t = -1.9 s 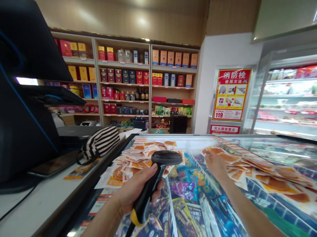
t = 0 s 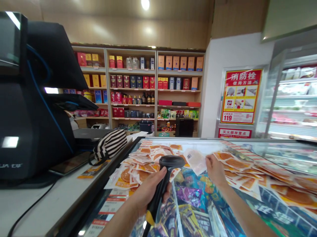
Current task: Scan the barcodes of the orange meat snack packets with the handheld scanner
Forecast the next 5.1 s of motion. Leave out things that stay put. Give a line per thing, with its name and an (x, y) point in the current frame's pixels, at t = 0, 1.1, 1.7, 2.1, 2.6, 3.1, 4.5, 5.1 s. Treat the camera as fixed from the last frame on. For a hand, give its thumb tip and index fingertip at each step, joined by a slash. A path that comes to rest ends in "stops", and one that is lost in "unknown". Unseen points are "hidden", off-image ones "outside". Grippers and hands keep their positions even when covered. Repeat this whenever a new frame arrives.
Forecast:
black and yellow handheld barcode scanner: (162, 182) (160, 181) (161, 180) (160, 179) (157, 176) (155, 177) (161, 182) (158, 178)
orange meat snack packet: (196, 161) (200, 159) (206, 156) (228, 161) hidden hidden hidden hidden
orange meat snack packet: hidden (184, 160) (184, 160) (184, 160) (184, 160) (181, 160) (199, 155) (235, 150)
left hand: (165, 168)/(170, 179) (164, 167)/(168, 176) (165, 167)/(169, 177) (163, 167)/(168, 178) (160, 163)/(164, 176) (159, 161)/(162, 172) (165, 170)/(169, 181) (162, 164)/(164, 176)
right hand: (207, 159)/(205, 160) (212, 156)/(210, 156) (218, 154)/(215, 154) (233, 162)/(231, 162) (209, 161)/(208, 156) (187, 164)/(183, 162) (208, 156)/(206, 156) (242, 157)/(236, 151)

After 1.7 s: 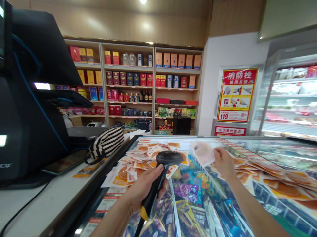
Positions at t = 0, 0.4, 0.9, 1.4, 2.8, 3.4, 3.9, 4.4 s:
orange meat snack packet: (204, 153) (224, 158) hidden hidden hidden hidden hidden hidden
orange meat snack packet: (182, 158) (182, 158) (182, 158) (179, 157) (197, 152) (232, 147) hidden hidden
left hand: (163, 165)/(167, 175) (162, 165)/(166, 176) (158, 161)/(162, 173) (157, 159)/(161, 170) (163, 167)/(167, 178) (160, 162)/(163, 173) stops
right hand: (215, 151)/(212, 151) (229, 159)/(227, 159) (207, 158)/(205, 154) (185, 161)/(181, 160) (206, 153)/(203, 153) (237, 154)/(233, 149) (207, 158)/(205, 153) unknown

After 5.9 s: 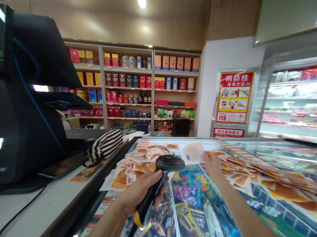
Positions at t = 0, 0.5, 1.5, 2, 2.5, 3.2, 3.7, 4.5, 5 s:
black and yellow handheld barcode scanner: (158, 182) (150, 175) (145, 170) (151, 172) (146, 174) (152, 173) (155, 173) (151, 178) (138, 168)
orange meat snack packet: (193, 153) (231, 151) hidden hidden hidden hidden hidden hidden hidden
orange meat snack packet: (168, 169) (168, 169) (168, 169) (174, 171) (193, 160) (193, 142) (192, 145) (209, 148) (225, 153)
left hand: (161, 171)/(164, 182) (154, 164)/(155, 176) (148, 159)/(150, 171) (151, 162)/(161, 169) (148, 161)/(159, 169) unknown
right hand: (204, 153)/(201, 153) (239, 155)/(238, 153) (161, 176)/(162, 167) (168, 169)/(171, 166) (199, 158)/(197, 158) (204, 158)/(204, 159) (202, 158)/(202, 158) (214, 151)/(214, 152) (229, 157)/(225, 154)

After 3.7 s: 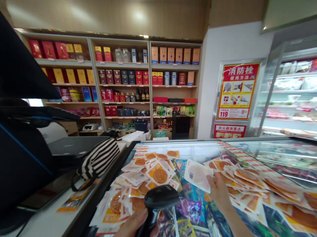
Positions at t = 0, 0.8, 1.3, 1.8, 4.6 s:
black and yellow handheld barcode scanner: (154, 212) (149, 229) (133, 209) (112, 225) (137, 204)
orange meat snack packet: (199, 175) (218, 177) (237, 178) hidden hidden
left hand: (149, 207)/(161, 212) (152, 210)/(159, 221) (133, 195)/(140, 209) (117, 204)/(121, 227) (139, 190)/(144, 200)
right hand: (208, 176)/(207, 175) (221, 169)/(221, 168) (238, 173)/(233, 170) unknown

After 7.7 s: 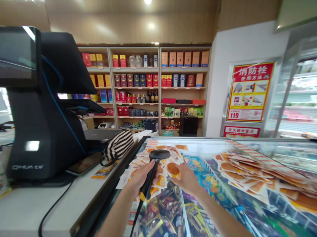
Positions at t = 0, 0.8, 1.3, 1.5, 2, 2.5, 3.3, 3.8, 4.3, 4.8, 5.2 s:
black and yellow handheld barcode scanner: (153, 170) (163, 179) (159, 176) (159, 175) (162, 177) (154, 173) (146, 174) (154, 177) (160, 178) (154, 175) (127, 185)
orange meat snack packet: (173, 169) (194, 158) (194, 159) (208, 152) (246, 155) hidden hidden hidden hidden hidden hidden
orange meat snack packet: hidden hidden hidden hidden hidden hidden hidden (189, 163) (188, 160) (217, 148) (217, 166)
left hand: (155, 160)/(158, 172) (165, 170)/(168, 179) (162, 166)/(165, 175) (162, 165)/(166, 174) (164, 166)/(169, 175) (157, 162)/(162, 170) (150, 162)/(152, 171) (156, 166)/(162, 174) (164, 168)/(166, 178) (157, 164)/(161, 173) (132, 173)/(135, 183)
right hand: (172, 179)/(175, 166) (203, 158)/(199, 158) (205, 159)/(200, 159) (218, 154)/(215, 153) (254, 161)/(252, 157) (203, 159)/(203, 155) unknown

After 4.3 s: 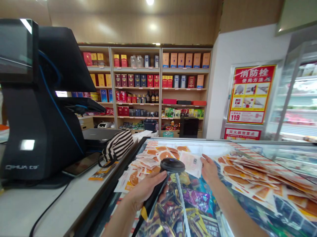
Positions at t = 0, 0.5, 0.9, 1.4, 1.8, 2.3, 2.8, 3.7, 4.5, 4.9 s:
black and yellow handheld barcode scanner: (161, 182) (155, 179) (126, 189) (121, 200) (138, 201) (167, 203) (174, 202) (149, 176) (126, 199) (158, 202)
orange meat snack packet: (191, 163) (223, 151) (224, 172) (235, 177) stops
orange meat snack packet: hidden hidden (156, 175) (157, 177) (184, 169) (196, 168) (199, 169) hidden hidden hidden
orange meat snack packet: hidden hidden hidden hidden hidden hidden hidden hidden (170, 176) (200, 168)
left hand: (166, 171)/(168, 182) (159, 167)/(163, 177) (132, 176)/(134, 187) (128, 183)/(129, 199) (143, 183)/(146, 196) (168, 188)/(173, 202) (177, 186)/(182, 200) (153, 162)/(157, 172) (132, 183)/(133, 198) (162, 185)/(165, 198)
right hand: (201, 158)/(201, 155) (226, 150)/(222, 146) (215, 167)/(214, 165) (165, 178)/(163, 177) (196, 169)/(192, 168) (203, 171)/(199, 168) (206, 171)/(201, 168) unknown

